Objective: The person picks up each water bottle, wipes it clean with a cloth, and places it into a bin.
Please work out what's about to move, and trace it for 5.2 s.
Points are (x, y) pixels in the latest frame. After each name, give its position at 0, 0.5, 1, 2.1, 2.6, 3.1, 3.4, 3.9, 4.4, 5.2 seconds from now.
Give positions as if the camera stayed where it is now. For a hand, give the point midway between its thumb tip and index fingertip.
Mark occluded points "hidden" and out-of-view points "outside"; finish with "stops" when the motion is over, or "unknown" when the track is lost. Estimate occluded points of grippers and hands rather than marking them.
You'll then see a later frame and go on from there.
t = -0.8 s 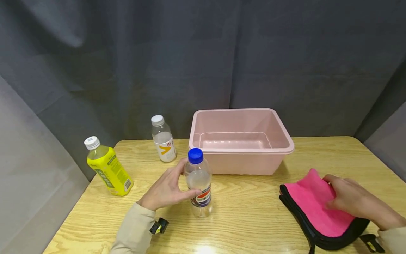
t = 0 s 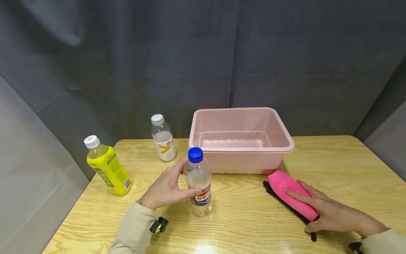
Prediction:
pink and black cloth: (292, 197) (287, 195) (284, 188) (253, 161) (224, 165) (223, 170) (218, 184) (220, 204) (220, 201) (221, 165)
right hand: (294, 206) (297, 200) (294, 191) (264, 163) (237, 168) (238, 173) (232, 185) (235, 203) (234, 195) (232, 169)

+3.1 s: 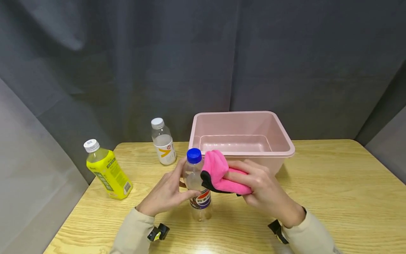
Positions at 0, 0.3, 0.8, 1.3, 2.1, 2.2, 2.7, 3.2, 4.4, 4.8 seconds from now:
pink and black cloth: (223, 174) (217, 189) (219, 208) (220, 205) (221, 169) (221, 169) (222, 175) (218, 209) (222, 167) (220, 172)
right hand: (238, 178) (232, 190) (235, 208) (234, 199) (232, 174) (231, 175) (234, 179) (233, 206) (230, 169) (233, 174)

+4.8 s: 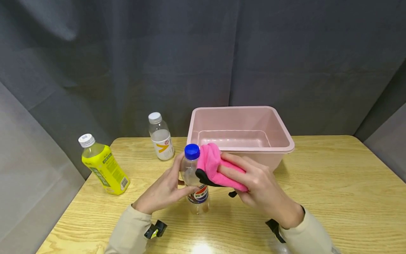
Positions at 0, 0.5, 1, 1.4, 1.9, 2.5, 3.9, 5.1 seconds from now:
pink and black cloth: (218, 168) (216, 189) (216, 206) (219, 185) (228, 157) (216, 167) (217, 207) (227, 163)
right hand: (231, 171) (232, 193) (231, 205) (226, 180) (242, 160) (230, 172) (231, 206) (237, 161)

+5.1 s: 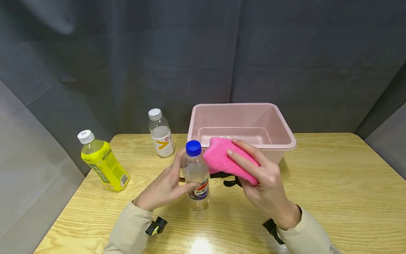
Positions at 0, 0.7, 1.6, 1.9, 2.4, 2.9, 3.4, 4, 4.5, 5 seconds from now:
pink and black cloth: (228, 161) (222, 169) (218, 200) (219, 185) (223, 178) (223, 179) (237, 154) (234, 145) (227, 146) (217, 161)
right hand: (238, 159) (230, 172) (230, 195) (227, 177) (232, 170) (235, 170) (245, 155) (245, 146) (237, 149) (227, 165)

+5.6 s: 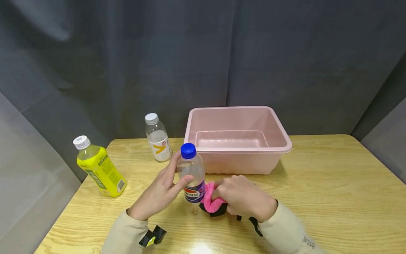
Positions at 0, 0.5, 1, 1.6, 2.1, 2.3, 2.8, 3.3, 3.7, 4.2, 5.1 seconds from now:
pink and black cloth: (213, 200) (214, 205) (214, 185) (217, 156) (215, 165) (217, 175) (214, 207) (214, 197) (217, 171) (215, 157) (214, 200)
right hand: (229, 199) (231, 203) (219, 176) (227, 156) (225, 166) (229, 175) (228, 205) (222, 189) (222, 164) (225, 157) (228, 198)

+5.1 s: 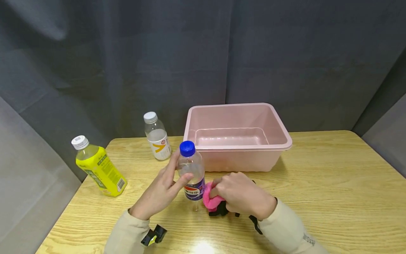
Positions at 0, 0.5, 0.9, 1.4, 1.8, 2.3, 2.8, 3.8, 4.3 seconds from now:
pink and black cloth: (214, 198) (215, 201) (213, 187) (218, 161) (216, 158) (215, 177) (214, 206) (216, 161) (215, 162)
right hand: (228, 196) (228, 196) (223, 184) (228, 160) (229, 157) (228, 177) (228, 202) (224, 158) (225, 161)

